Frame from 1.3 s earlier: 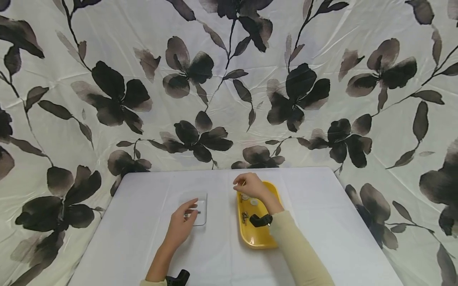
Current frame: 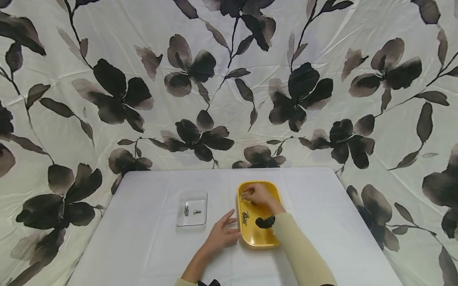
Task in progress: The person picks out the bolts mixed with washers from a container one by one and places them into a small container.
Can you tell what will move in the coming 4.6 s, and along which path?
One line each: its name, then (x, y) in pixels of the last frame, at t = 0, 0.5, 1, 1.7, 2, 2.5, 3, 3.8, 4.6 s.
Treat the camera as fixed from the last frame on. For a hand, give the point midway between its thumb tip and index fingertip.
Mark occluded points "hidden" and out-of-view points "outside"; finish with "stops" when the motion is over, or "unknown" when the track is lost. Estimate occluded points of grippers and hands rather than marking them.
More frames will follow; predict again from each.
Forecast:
thin silver bolt: (243, 197) (244, 196) (245, 197) (247, 203) (248, 203) (249, 202) (247, 194) (240, 187) (233, 184)
left hand: (231, 219) (236, 221) (235, 222) (235, 221) (236, 221) (234, 219) (219, 213) (181, 203) (176, 209)
right hand: (237, 194) (235, 197) (235, 199) (243, 204) (244, 203) (245, 203) (244, 194) (236, 187) (231, 184)

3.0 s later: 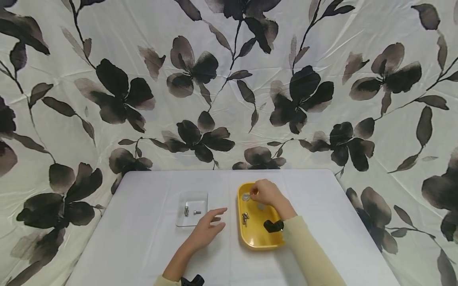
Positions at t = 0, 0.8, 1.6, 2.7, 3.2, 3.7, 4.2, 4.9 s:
thin silver bolt: (248, 195) (240, 188) (234, 185) (201, 190) (192, 194) (188, 196) (196, 219) (196, 219)
left hand: (220, 214) (182, 204) (176, 210) (174, 211) (174, 212) (174, 212) (174, 212) (173, 207)
right hand: (244, 195) (236, 188) (232, 185) (199, 190) (190, 194) (186, 196) (191, 199) (214, 191)

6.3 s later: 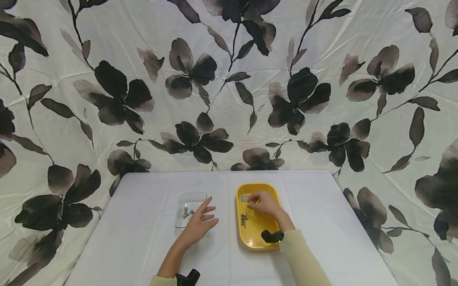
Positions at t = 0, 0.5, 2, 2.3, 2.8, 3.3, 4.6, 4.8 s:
silver hex bolt: hidden hidden hidden hidden (245, 219) (245, 219) (245, 214) (247, 209)
left hand: (210, 206) (225, 213) (235, 220) stops
right hand: (241, 204) (240, 209) (242, 215) (246, 217) (243, 216) (239, 219) (241, 214) (241, 209)

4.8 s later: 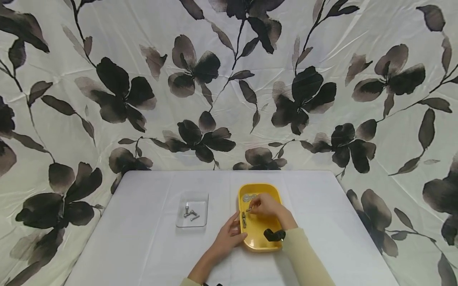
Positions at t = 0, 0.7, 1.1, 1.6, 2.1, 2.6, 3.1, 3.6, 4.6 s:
silver hex bolt: (249, 210) (241, 194) (227, 189) (215, 191) (205, 194) (200, 199) (196, 201) (204, 208) (204, 208)
left hand: (236, 220) (216, 208) (187, 199) (171, 202) (172, 207) (175, 208) (174, 208) (175, 208) (180, 203)
right hand: (243, 209) (234, 195) (221, 189) (209, 190) (199, 193) (194, 198) (191, 201) (190, 201) (210, 195)

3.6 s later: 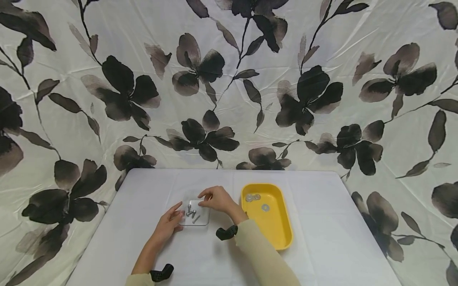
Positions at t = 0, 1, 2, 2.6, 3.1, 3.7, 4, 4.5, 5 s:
left hand: (178, 207) (183, 202) (225, 208) (234, 216) (240, 217) stops
right hand: (193, 200) (213, 194) (238, 195) (243, 206) (241, 210) (240, 210) (242, 209) stops

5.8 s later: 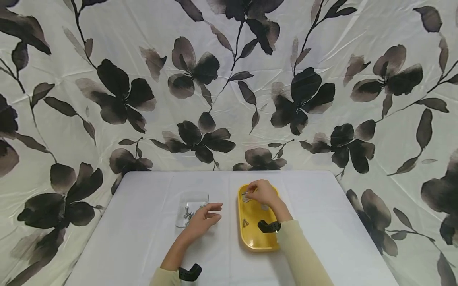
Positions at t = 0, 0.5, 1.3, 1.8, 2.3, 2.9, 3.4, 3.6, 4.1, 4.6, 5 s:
silver hex bolt: (245, 193) (235, 185) (225, 183) (217, 186) (207, 190) (197, 196) (191, 204) (202, 209) (202, 209) (202, 209) hidden
left hand: (216, 209) (193, 203) (172, 204) (175, 206) (175, 206) (175, 206) (175, 206) (175, 206) (175, 206) (187, 201) (202, 202)
right hand: (239, 194) (229, 186) (218, 184) (211, 186) (202, 190) (192, 196) (189, 197) (191, 196) (196, 192) (208, 187) (222, 186)

